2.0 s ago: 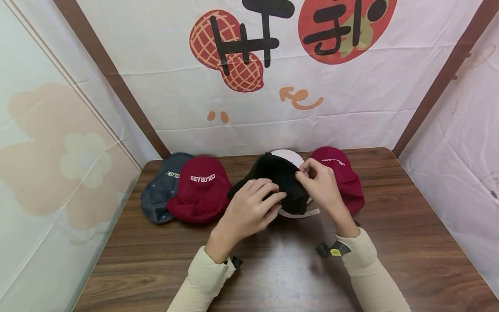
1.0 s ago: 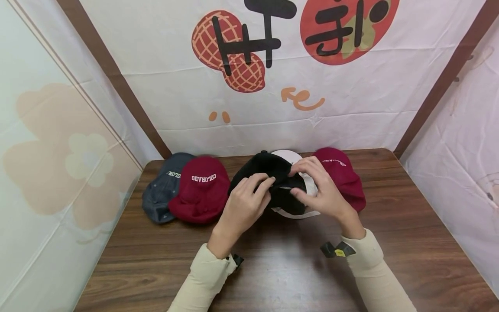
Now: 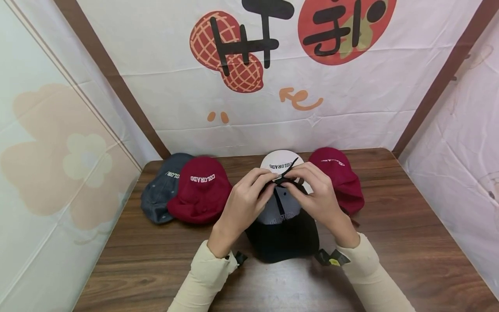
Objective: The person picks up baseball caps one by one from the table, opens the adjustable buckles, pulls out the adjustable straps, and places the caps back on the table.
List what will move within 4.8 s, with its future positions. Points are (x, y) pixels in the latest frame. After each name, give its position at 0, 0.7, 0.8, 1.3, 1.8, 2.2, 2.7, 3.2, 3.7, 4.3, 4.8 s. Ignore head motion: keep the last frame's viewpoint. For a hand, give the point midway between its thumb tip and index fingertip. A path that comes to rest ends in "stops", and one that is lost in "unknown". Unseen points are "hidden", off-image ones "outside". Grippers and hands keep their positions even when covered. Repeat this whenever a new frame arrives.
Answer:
black baseball cap: (281, 220) (281, 225) (281, 225) (281, 226) (282, 228) stops
left hand: (266, 181) (268, 179) (268, 178) (267, 178) (261, 181) (260, 181) (251, 176) (261, 182) stops

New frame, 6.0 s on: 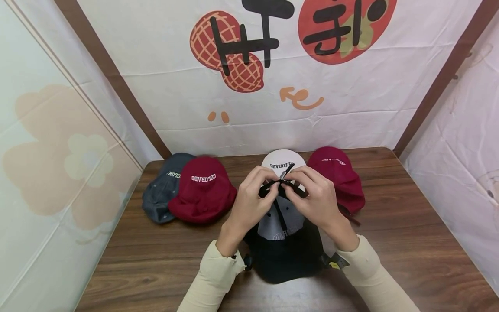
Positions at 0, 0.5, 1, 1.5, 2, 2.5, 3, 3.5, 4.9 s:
left hand: (267, 181) (266, 182) (263, 182) (259, 181) (259, 181) (260, 179) (255, 179) (266, 190) (263, 185)
right hand: (275, 182) (275, 184) (280, 181) (281, 181) (283, 180) (285, 175) (290, 171) (289, 172) (282, 179)

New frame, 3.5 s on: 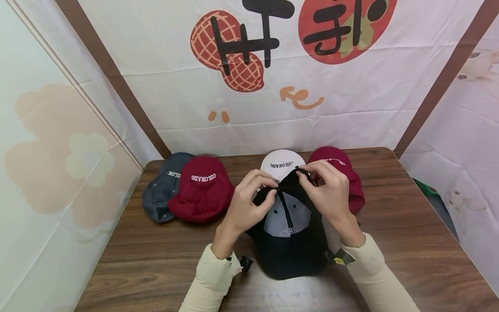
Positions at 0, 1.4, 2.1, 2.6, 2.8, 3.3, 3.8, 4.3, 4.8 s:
black baseball cap: (287, 227) (285, 230) (276, 220) (269, 213) (268, 213) (268, 213) (265, 209) (267, 196) (271, 189)
left hand: (266, 189) (263, 185) (245, 171) (235, 167) (235, 166) (234, 166) (231, 166) (227, 163) (227, 160)
right hand: (289, 171) (282, 178) (284, 188) (285, 196) (285, 197) (286, 205) (286, 205) (289, 197) (296, 189)

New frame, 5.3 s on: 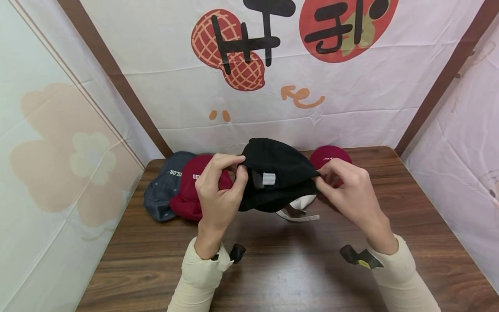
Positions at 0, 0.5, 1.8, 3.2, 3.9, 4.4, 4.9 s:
black baseball cap: (278, 176) (287, 164) (307, 145) (310, 148) (309, 167) stops
left hand: (231, 161) (241, 162) (270, 158) (291, 165) (301, 183) (301, 185) (295, 186)
right hand: (309, 177) (321, 167) (337, 147) (328, 148) (329, 162) (330, 160) (321, 158)

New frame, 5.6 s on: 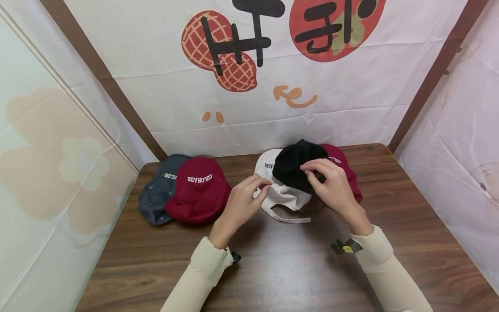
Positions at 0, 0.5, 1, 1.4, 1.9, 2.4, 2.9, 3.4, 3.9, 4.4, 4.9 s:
left hand: (260, 186) (235, 188) (219, 193) (206, 197) (193, 199) (183, 203) (180, 206) (179, 210) (181, 213) (181, 209) (180, 206)
right hand: (294, 170) (272, 177) (251, 185) (240, 189) (232, 192) (223, 196) (217, 196) (210, 202) (212, 208) (217, 208) (217, 203)

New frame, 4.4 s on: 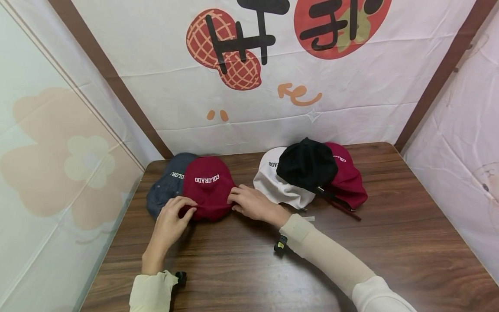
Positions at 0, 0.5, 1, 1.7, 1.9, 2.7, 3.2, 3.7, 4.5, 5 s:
maroon COLORADO baseball cap: (207, 189) (208, 188) (209, 186) (217, 184) (220, 183) (227, 177) (236, 172) (242, 171) (254, 172) (262, 174)
left hand: (185, 207) (185, 203) (185, 194) (190, 178) (192, 174) (200, 168) (206, 162) (212, 158) (222, 157) (229, 157)
right hand: (220, 206) (221, 201) (223, 190) (230, 175) (232, 171) (241, 162) (251, 156) (258, 154) (271, 151) (280, 154)

